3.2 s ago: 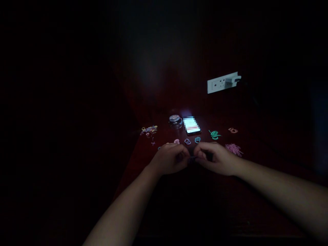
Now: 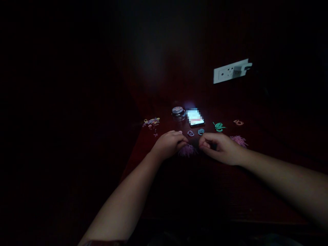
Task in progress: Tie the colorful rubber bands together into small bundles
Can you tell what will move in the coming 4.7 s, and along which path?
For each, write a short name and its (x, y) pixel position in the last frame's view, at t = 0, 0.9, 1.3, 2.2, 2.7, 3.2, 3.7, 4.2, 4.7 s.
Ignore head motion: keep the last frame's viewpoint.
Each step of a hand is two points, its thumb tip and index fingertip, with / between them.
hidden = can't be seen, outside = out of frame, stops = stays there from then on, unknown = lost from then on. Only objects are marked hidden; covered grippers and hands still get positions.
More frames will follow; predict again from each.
pinkish purple rubber band: hidden hidden hidden (157, 130) (197, 145) stops
left hand: (187, 144)/(188, 143) (187, 143)/(191, 141) (150, 134)/(151, 129) (154, 129)/(155, 130) (194, 145)/(193, 144) (193, 145)/(193, 144) (192, 145)/(192, 144) (192, 146)/(192, 145) (192, 147)/(192, 147)
right hand: (201, 149)/(203, 151) (201, 149)/(203, 151) (201, 149)/(203, 151) (200, 148)/(203, 150) (198, 147)/(197, 141) (199, 145)/(197, 144) (200, 145)/(201, 144) stops

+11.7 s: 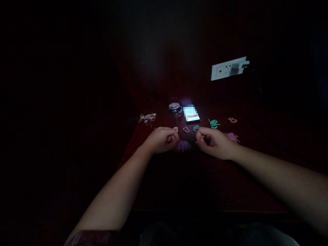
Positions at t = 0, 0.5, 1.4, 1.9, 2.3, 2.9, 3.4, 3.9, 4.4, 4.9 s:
light purple rubber band: hidden hidden hidden (155, 129) (156, 129) (160, 123) (192, 136) stops
left hand: (176, 140)/(177, 142) (177, 141)/(179, 142) (160, 126)/(162, 127) (155, 132)/(154, 128) (155, 130)/(155, 129) (159, 123)/(159, 125) (189, 137)/(189, 137) (189, 138)/(189, 138) stops
right hand: (196, 144)/(201, 144) (197, 144)/(203, 143) (196, 142)/(202, 143) (195, 143)/(201, 143) (196, 143)/(202, 144) (195, 143)/(201, 143) (193, 141)/(194, 140) (194, 140)/(196, 142) stops

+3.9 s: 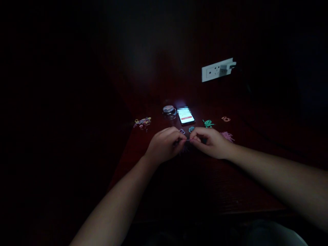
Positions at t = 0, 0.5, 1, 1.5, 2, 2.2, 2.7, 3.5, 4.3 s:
light purple rubber band: (188, 140) (188, 141) (187, 141) (188, 141) (188, 142) (188, 143) (188, 143) (180, 142) (187, 145)
left hand: (185, 141)/(185, 141) (184, 143)/(185, 143) (183, 141)/(183, 142) (184, 140)/(184, 141) (184, 140)/(184, 142) (184, 141)/(185, 142) (184, 142)/(184, 143) (176, 142)/(176, 144) (182, 144)/(183, 145)

